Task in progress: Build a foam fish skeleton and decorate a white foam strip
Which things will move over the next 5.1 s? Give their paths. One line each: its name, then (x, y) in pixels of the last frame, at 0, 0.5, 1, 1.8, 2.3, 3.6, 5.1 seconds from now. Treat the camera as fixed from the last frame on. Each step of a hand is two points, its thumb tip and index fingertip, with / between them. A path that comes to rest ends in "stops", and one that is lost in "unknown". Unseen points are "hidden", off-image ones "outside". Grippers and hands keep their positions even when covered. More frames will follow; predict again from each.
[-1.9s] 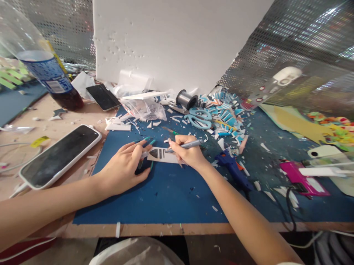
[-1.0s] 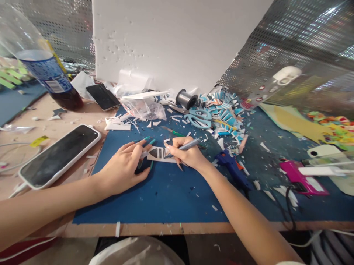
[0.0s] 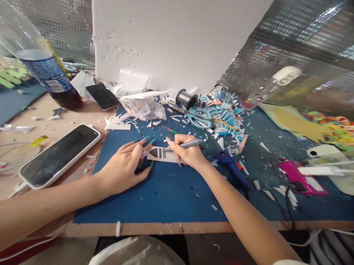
left hand: (148, 165)/(151, 152) (148, 165)/(152, 150) (148, 165)/(151, 151) (148, 165)/(150, 153) (148, 165)/(150, 150) (146, 157)/(140, 145) (146, 157)/(139, 146)

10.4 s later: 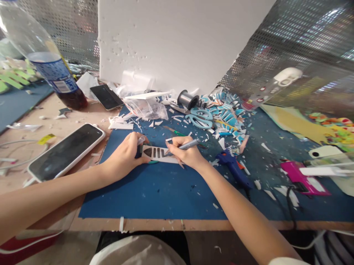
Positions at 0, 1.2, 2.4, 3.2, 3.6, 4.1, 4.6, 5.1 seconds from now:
right hand: (166, 144)/(182, 153) (167, 137)/(180, 152) (164, 140)/(178, 152) (164, 139)/(178, 151) (168, 140)/(181, 151) (170, 140)/(183, 151) (169, 143)/(183, 153) (164, 146)/(178, 154)

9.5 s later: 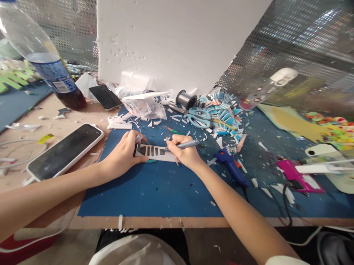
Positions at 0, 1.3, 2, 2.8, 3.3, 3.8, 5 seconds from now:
white foam strip with black markings: (157, 153) (163, 171) (162, 167) stops
gray marker pen: (183, 145) (185, 141) (185, 151) (181, 152) (181, 152) (181, 152) (185, 153)
left hand: (147, 155)/(141, 143) (154, 203)/(160, 157) (153, 194)/(161, 150) (153, 191)/(158, 153) (153, 193)/(157, 154) stops
right hand: (167, 141)/(181, 150) (174, 133)/(181, 145) (164, 146)/(176, 158) (162, 149)/(176, 160) (162, 150)/(176, 160) (161, 150)/(175, 161) (168, 149)/(182, 160)

